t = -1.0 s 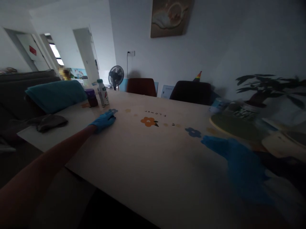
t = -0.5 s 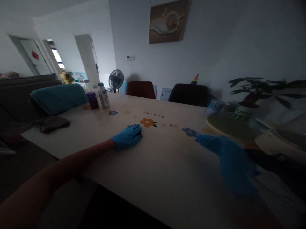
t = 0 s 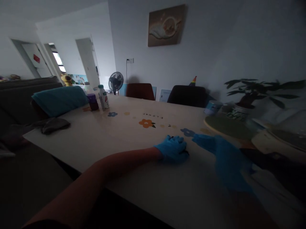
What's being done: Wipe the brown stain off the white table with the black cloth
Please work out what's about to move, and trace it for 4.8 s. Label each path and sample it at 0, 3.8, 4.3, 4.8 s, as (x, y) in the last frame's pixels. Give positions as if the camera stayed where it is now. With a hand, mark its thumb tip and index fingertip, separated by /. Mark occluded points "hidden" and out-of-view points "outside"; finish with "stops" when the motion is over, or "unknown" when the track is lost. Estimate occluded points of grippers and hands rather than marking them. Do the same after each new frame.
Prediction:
small black cloth: (183, 152) (146, 123) (120, 115) (121, 119)
left hand: (188, 155)/(183, 151) (147, 124)/(146, 124) (121, 113)/(119, 115) (122, 118)/(120, 120)

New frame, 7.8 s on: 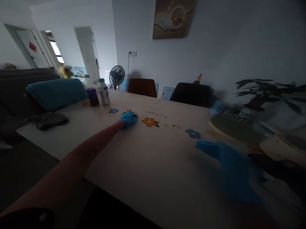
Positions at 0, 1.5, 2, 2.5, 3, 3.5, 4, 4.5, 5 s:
small black cloth: (134, 116) (152, 120) (129, 111) (140, 117) (173, 131) (189, 143) (162, 131) (129, 115) (131, 118)
left hand: (136, 116)/(133, 118) (152, 119)/(151, 118) (135, 110)/(129, 110) (141, 116)/(138, 116) (175, 132)/(173, 131) (194, 145)/(194, 140) (163, 134)/(163, 132) (130, 115)/(129, 115) (131, 118)/(130, 119)

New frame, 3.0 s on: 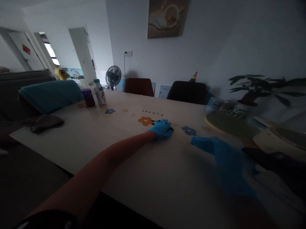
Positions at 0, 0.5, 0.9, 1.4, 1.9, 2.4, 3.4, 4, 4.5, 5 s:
small black cloth: (170, 129) (186, 140) (159, 130) (126, 114) (127, 117) (154, 133) (182, 146) (135, 117) (129, 115) (143, 125)
left hand: (171, 130)/(169, 129) (190, 142)/(191, 137) (160, 132)/(160, 131) (127, 115)/(126, 115) (128, 117)/(127, 119) (155, 135)/(153, 135) (184, 149)/(181, 146) (136, 117)/(135, 117) (130, 114)/(128, 116) (145, 126)/(144, 126)

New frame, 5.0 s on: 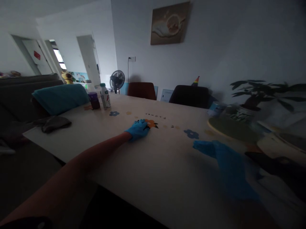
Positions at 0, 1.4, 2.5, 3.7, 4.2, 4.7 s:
small black cloth: (146, 127) (159, 131) (143, 123) (180, 147) (159, 125) (146, 120)
left hand: (148, 128)/(147, 128) (160, 133)/(159, 132) (144, 123)/(142, 124) (182, 149)/(179, 148) (160, 126)/(158, 126) (146, 119)/(144, 120)

